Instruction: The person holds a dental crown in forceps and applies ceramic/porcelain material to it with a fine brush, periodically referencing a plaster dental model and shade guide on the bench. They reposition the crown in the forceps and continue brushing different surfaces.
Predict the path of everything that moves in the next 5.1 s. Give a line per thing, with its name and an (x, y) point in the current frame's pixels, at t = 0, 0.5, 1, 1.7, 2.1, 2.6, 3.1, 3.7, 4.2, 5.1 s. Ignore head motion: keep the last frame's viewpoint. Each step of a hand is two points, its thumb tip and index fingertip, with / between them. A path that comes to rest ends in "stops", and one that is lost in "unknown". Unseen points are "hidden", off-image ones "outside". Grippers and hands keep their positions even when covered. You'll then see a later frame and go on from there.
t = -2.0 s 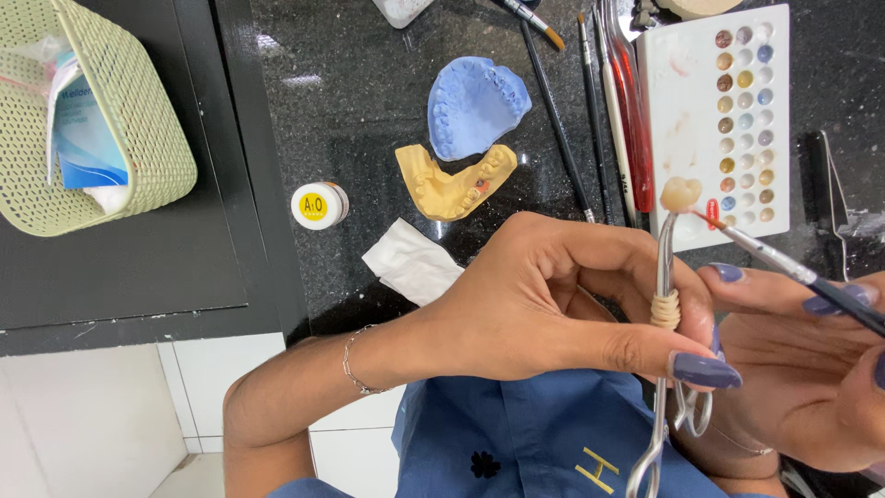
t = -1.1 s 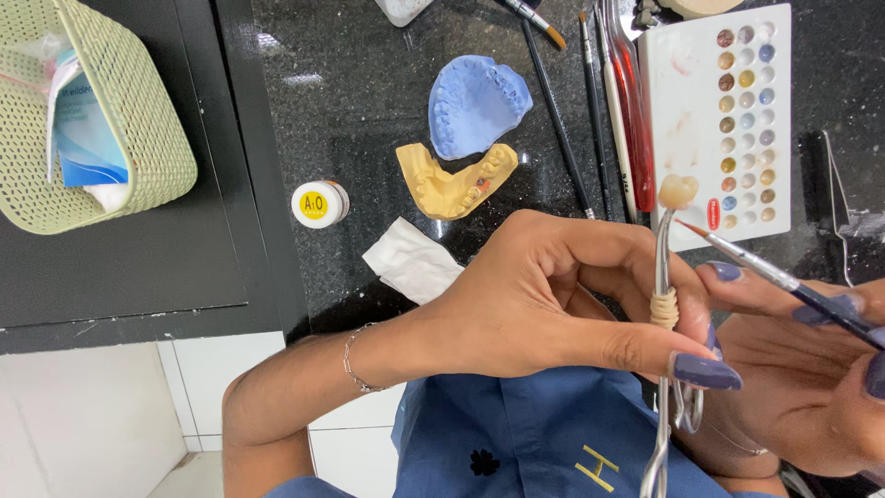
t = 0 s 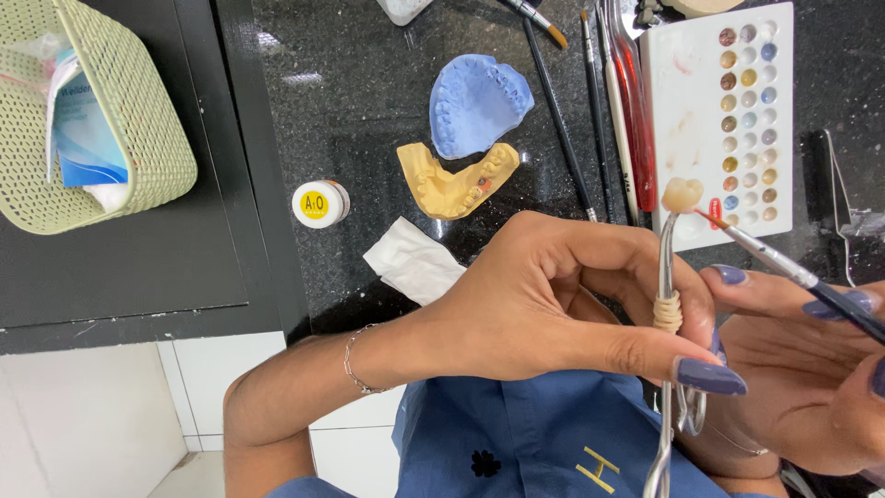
metal locking forceps: (668, 328) (667, 327) (667, 326) (632, 211) (574, 151) (541, 167) (536, 155) (542, 170) (520, 156) (525, 174)
ceramic dental crown: (682, 195) (680, 194) (682, 193) (660, 93) (602, 22) (566, 70) (561, 50) (580, 67) (544, 36) (585, 252)
fine brush with dark handle: (821, 290) (821, 289) (821, 289) (836, 237) (847, 198) (725, 217) (723, 229) (710, 219) (746, 229) (728, 235)
left hand: (674, 365)/(634, 359) (670, 365)/(631, 360) (672, 363)/(624, 355) (632, 220)/(671, 196) (585, 145)/(628, 133) (563, 150)/(587, 167) (555, 144)/(585, 148) (566, 150)/(611, 130) (534, 133)/(582, 129) (569, 216)/(605, 187)
right hand: (855, 354)/(816, 322) (849, 356)/(819, 326) (834, 354)/(814, 327) (821, 279)/(838, 251) (782, 233)/(821, 205) (701, 235)/(727, 198) (696, 254)/(727, 204) (690, 232)/(711, 195) (738, 266)/(755, 214) (668, 238)/(737, 235)

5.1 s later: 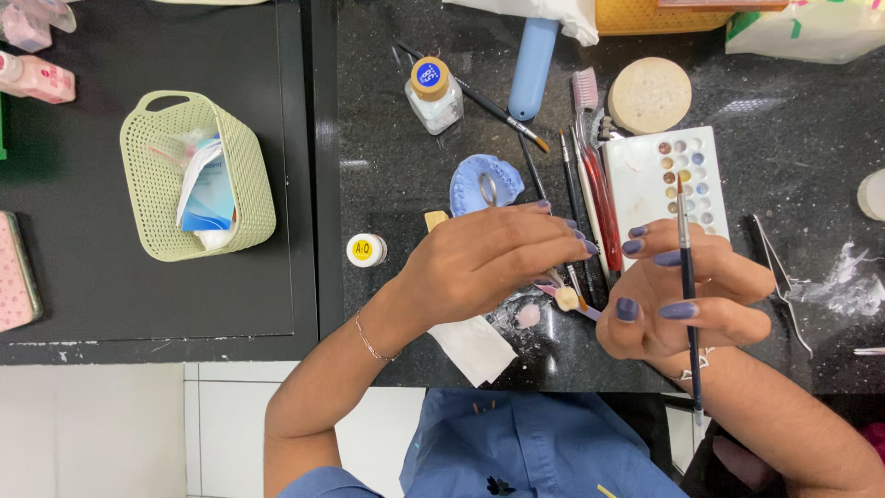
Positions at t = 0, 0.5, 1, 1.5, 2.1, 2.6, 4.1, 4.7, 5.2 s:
metal locking forceps: (519, 235) (520, 254) (526, 277) (518, 283) (532, 286) (531, 290) (520, 285) (528, 279) (535, 277)
ceramic dental crown: (566, 297) (563, 321) (581, 374) (570, 378) (562, 400) (560, 404) (562, 390) (566, 381) (569, 381)
fine brush with dark handle: (689, 293) (681, 296) (650, 307) (639, 310) (674, 328) (672, 336) (722, 423) (721, 429) (721, 436)
left hand: (555, 270)/(576, 246) (545, 281)/(561, 265) (561, 300)/(562, 298) (537, 291)/(559, 293) (545, 302)/(572, 313) (542, 314)/(566, 318) (545, 305)/(579, 314) (545, 302)/(587, 309) (549, 304)/(594, 308)
right hand: (641, 295)/(696, 294) (597, 282)/(686, 290) (562, 316)/(658, 320) (558, 312)/(642, 315) (588, 328)/(678, 330) (587, 329)/(672, 340) (703, 421)/(674, 403) (694, 413)/(677, 411) (672, 428)/(667, 421)

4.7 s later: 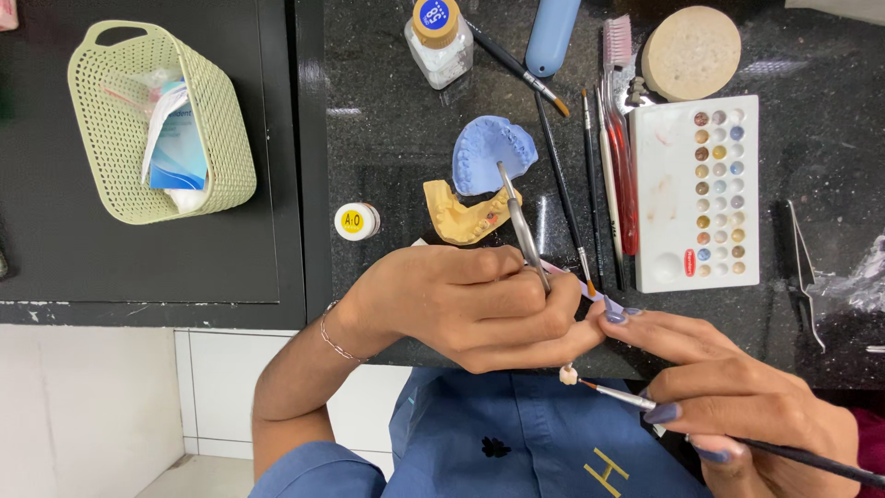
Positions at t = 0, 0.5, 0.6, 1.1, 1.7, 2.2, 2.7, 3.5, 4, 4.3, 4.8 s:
metal locking forceps: (535, 263) (543, 261) (543, 261) (545, 263) (546, 262) (523, 253) (516, 190) (509, 184) (511, 190) (511, 197) (519, 213)
ceramic dental crown: (568, 375) (572, 374) (572, 375) (575, 376) (577, 375) (568, 357) (568, 288) (568, 286) (567, 293) (560, 300) (550, 311)
fine brush with dark handle: (729, 433) (725, 436) (727, 441) (732, 441) (730, 445) (870, 424) (844, 430) (612, 420) (657, 419) (715, 346) (708, 350)
left hand: (552, 289)/(597, 299) (556, 291)/(604, 299) (555, 296)/(604, 298) (559, 293)/(607, 297) (560, 288)/(602, 298) (533, 262)/(592, 279) (534, 215)/(588, 214) (531, 213)/(591, 216) (528, 210)/(589, 218) (531, 219)/(592, 228) (523, 232)/(579, 237)
right hand: (702, 416)/(682, 409) (675, 425)/(668, 415) (676, 422)/(669, 422) (684, 426)/(674, 428) (680, 433)/(673, 431) (799, 425)/(787, 412) (812, 413)/(850, 392) (566, 397)/(551, 370) (595, 388)/(592, 369) (627, 315)/(620, 309) (625, 316)/(616, 312)

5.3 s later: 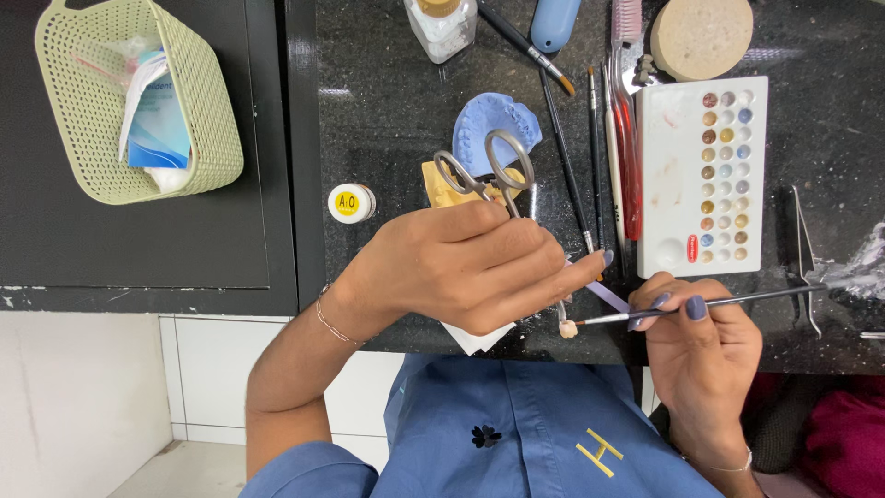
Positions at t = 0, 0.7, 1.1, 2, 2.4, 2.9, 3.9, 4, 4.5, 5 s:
metal locking forceps: (519, 221) (509, 212) (512, 218) (511, 218) (513, 217) (514, 217) (526, 258) stops
ceramic dental crown: (567, 328) (569, 325) (570, 329) (567, 328) (570, 330) (569, 331) (565, 369) stops
fine brush with dark handle: (705, 304) (715, 312) (715, 311) (717, 302) (716, 301) (718, 296) (746, 398) (746, 402) stops
left hand: (535, 243)/(591, 243) (548, 258)/(572, 236) (531, 244)/(577, 241) (536, 245)/(580, 238) (553, 264)/(573, 240) (552, 266)/(571, 239) (559, 286)/(588, 274) (559, 283)/(591, 274) (551, 289)/(592, 280) (553, 290)/(595, 280)
right hand: (690, 303)/(658, 311) (636, 285)/(631, 282) (629, 285)/(624, 283) (644, 280)/(636, 280) (633, 279)/(627, 277) (630, 280)/(624, 280) (733, 394)/(720, 371) (734, 400)/(722, 375) (725, 399)/(715, 380) (727, 396)/(716, 381)

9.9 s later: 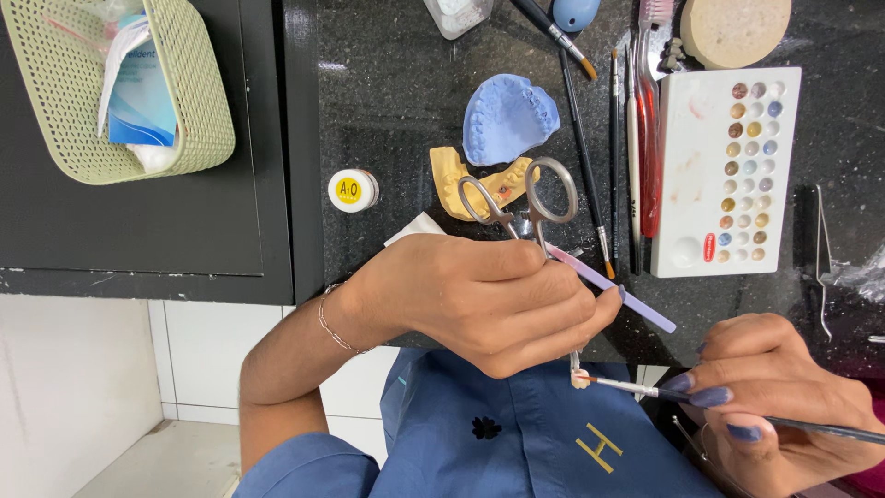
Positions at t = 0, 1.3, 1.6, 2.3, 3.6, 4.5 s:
fine brush with dark handle: (747, 412) (745, 420) (746, 422) (746, 425) (745, 430) (766, 413)
right hand: (724, 405)/(713, 391) (746, 402)/(718, 398) (739, 410)/(714, 401) (733, 412)/(707, 407) (733, 428)/(714, 415) (857, 471)/(775, 406)

